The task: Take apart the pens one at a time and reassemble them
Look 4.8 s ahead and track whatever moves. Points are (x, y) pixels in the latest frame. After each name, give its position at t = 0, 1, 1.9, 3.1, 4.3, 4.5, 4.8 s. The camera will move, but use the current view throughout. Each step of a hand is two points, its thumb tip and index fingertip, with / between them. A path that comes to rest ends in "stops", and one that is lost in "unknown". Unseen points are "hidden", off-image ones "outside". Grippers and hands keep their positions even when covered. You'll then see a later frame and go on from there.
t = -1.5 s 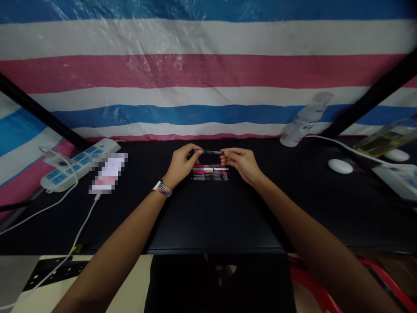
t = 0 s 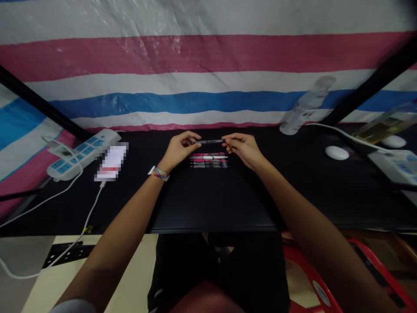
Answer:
left hand: (202, 144)/(201, 138) (198, 138)/(198, 144) (192, 135)/(192, 132) (191, 135)/(190, 131) (197, 133)/(195, 142) (199, 137)/(198, 136) (199, 137)/(198, 134)
right hand: (223, 139)/(222, 138) (224, 138)/(224, 138) (231, 136)/(229, 134) (232, 136)/(231, 133) (224, 139)/(223, 136) stops

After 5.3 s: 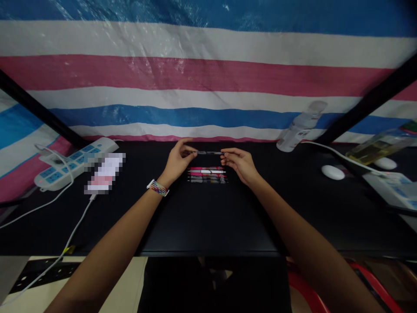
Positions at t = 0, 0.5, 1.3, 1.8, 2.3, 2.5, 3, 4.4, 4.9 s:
black and grey gel pen: (208, 152) (211, 154) (215, 150) (219, 150) (219, 150) (218, 150) (218, 151) (221, 150) (212, 156)
left hand: (197, 153)/(195, 141) (201, 155)/(201, 152) (203, 155)/(202, 150) (205, 156)/(203, 151) (206, 158)/(204, 154) (204, 158)/(202, 154) (204, 158)/(202, 153) (206, 160)/(204, 159) (199, 156)/(199, 159)
right hand: (222, 153)/(221, 151) (222, 154)/(221, 151) (231, 146)/(222, 142) (234, 144)/(225, 144) (234, 144)/(226, 144) (227, 147)/(226, 144) (228, 145)/(224, 145) (221, 158)/(217, 147) (221, 154)/(219, 150)

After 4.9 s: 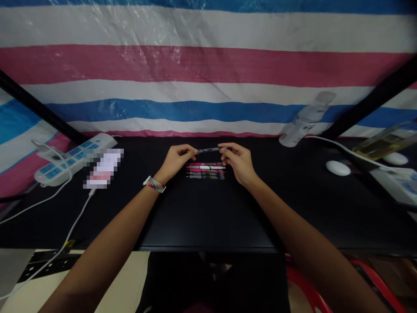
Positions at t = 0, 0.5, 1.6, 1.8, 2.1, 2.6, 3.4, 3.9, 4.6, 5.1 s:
black and grey gel pen: (208, 150) (205, 160) (206, 173) stops
black and grey gel pen: (206, 177) (206, 177) (206, 177) (206, 177) (206, 177) (206, 177) (204, 197) (207, 181) (207, 153) (208, 152)
left hand: (198, 151)/(198, 155) (196, 158)/(195, 160) (196, 149)/(201, 153) (195, 152)/(200, 155) (196, 159)/(201, 163) (193, 160)/(198, 164) (192, 160)/(198, 165) (201, 166)/(205, 166) (199, 155)/(197, 153) (197, 150)/(196, 153)
right hand: (220, 150)/(219, 146) (217, 161)/(211, 160) (218, 153)/(212, 152) (219, 155)/(212, 155) (219, 163)/(212, 164) (215, 172)/(210, 173) (214, 202)/(203, 192) (217, 187)/(211, 186) (217, 147)/(215, 148) (217, 149)/(217, 150)

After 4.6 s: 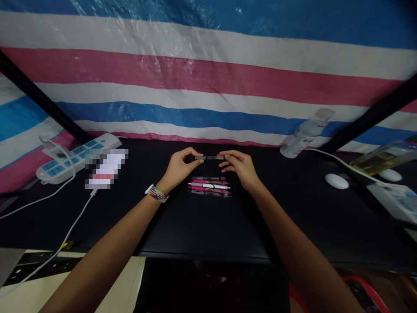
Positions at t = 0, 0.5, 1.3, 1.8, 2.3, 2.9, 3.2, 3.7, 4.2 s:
black and grey gel pen: (210, 158) (212, 157) (212, 157) (213, 156) (214, 155) (215, 153) (216, 153) (216, 153) (214, 158)
left hand: (203, 160)/(202, 158) (202, 156)/(200, 158) (201, 152)/(201, 158) (201, 153)/(198, 155) (199, 152)/(196, 156) (193, 150)/(193, 151) (194, 148)/(192, 155) (195, 146)/(191, 157) (202, 158)/(201, 154)
right hand: (222, 154)/(219, 154) (222, 156)/(221, 157) (225, 156)/(225, 154) (226, 154)/(226, 154) (230, 154)/(229, 154) (237, 154)/(235, 151) (241, 155)/(238, 151) (242, 153)/(240, 152) (227, 157)/(226, 157)

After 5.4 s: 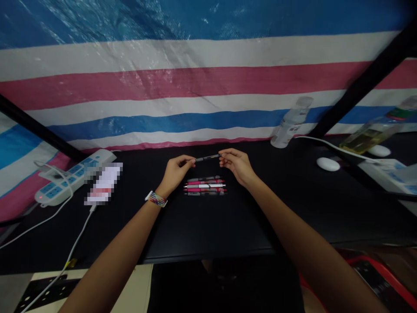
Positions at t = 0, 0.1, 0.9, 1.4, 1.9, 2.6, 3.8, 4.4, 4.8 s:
black and grey gel pen: (206, 158) (206, 158) (205, 158) (207, 155) (206, 153) (206, 155) (206, 155) (205, 154) (206, 170)
left hand: (196, 159)/(196, 160) (196, 160)/(196, 159) (197, 160)/(197, 156) (198, 159)/(197, 155) (195, 158)/(194, 154) (197, 159)/(195, 156) (197, 159)/(195, 156) (195, 160)/(194, 156) (200, 170)/(200, 171)
right hand: (220, 154)/(220, 153) (220, 154)/(220, 153) (220, 154)/(219, 153) (225, 152)/(222, 148) (221, 157)/(220, 144) (221, 155)/(223, 147) (222, 150)/(220, 146) (220, 150)/(216, 145) (213, 168)/(208, 166)

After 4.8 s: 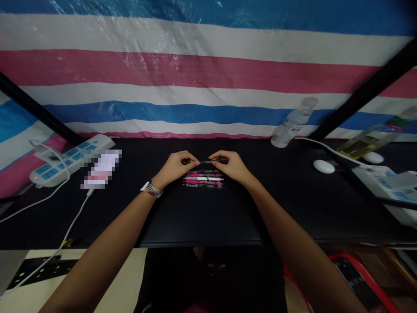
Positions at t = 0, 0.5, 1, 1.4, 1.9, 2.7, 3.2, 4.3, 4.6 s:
black and grey gel pen: (203, 185) (203, 185) (203, 185) (203, 185) (203, 185) (196, 188) (200, 168) (204, 152) (206, 153)
left hand: (199, 162)/(199, 164) (198, 167)/(199, 170) (196, 159)/(200, 162) (198, 161)/(202, 163) (198, 161)/(201, 163) (193, 157)/(196, 159) (200, 157)/(201, 164) (193, 151)/(191, 155) (196, 152)/(189, 160)
right hand: (212, 162)/(208, 159) (213, 167)/(209, 170) (213, 161)/(208, 161) (208, 158)/(204, 160) (205, 161)/(202, 165) (193, 189)/(194, 189) (199, 169)/(200, 171) (216, 151)/(216, 151) (217, 151)/(218, 151)

